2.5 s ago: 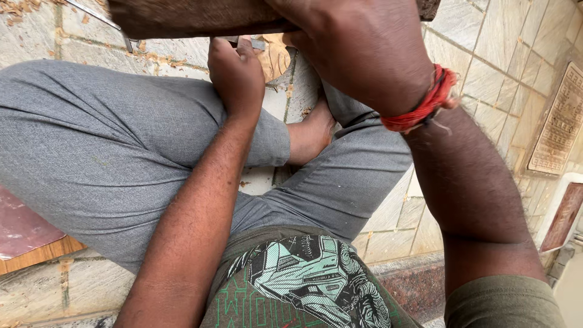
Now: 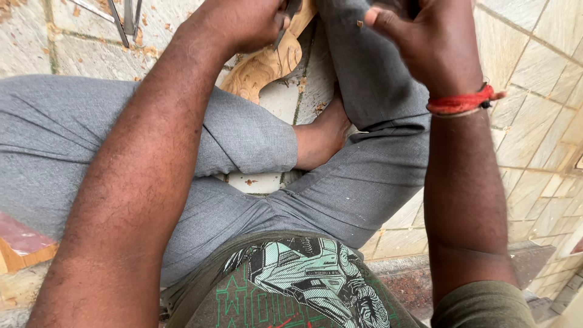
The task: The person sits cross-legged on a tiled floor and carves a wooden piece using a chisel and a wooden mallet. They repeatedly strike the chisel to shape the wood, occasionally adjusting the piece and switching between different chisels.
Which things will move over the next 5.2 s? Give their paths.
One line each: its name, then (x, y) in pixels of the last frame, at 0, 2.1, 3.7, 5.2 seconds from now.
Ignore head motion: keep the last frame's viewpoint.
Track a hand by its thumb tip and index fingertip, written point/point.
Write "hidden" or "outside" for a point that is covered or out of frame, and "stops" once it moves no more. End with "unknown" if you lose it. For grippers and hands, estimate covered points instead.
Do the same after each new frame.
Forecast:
dark wooden mallet: hidden hidden (236, 25) (238, 12)
wide flat steel chisel: (285, 23) (224, 16) (224, 36) (214, 26)
left hand: (284, 19)/(283, 10) (237, 10)/(236, 15) (235, 41)/(223, 46) (233, 30)/(217, 31)
right hand: (383, 6)/(393, 2) outside (268, 34)/(239, 9) (269, 24)/(264, 12)

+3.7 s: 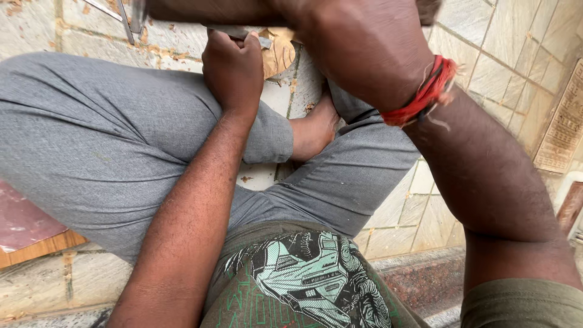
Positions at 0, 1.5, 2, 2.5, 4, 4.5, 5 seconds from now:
dark wooden mallet: (278, 9) (275, 0) (288, 1) (305, 1) (476, 116) (475, 109) (468, 115)
wide flat steel chisel: (239, 34) (229, 24) (241, 31) (254, 40) outside stops
left hand: (249, 38)/(237, 43) (247, 28)/(232, 29) (248, 31)/(236, 36) (258, 33)/(247, 39) outside outside outside
right hand: (306, 18)/outside (301, 12)/(298, 0) unknown

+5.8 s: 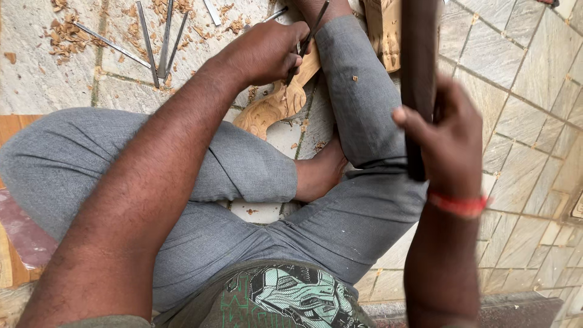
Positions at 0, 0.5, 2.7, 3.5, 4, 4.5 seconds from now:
dark wooden mallet: (419, 77) (376, 23) hidden (356, 20) (333, 24) (354, 28)
thin dark steel chisel: (309, 38) (299, 37) (280, 38) (274, 45) (278, 46) (281, 53)
left hand: (297, 59)/(297, 44) (291, 56)/(290, 45) (278, 67)/(273, 56) (277, 68)/(267, 55) (277, 68)/(270, 56) (283, 71)/(273, 58)
right hand: (391, 111)/(418, 76) (370, 57)/(387, 21) unknown

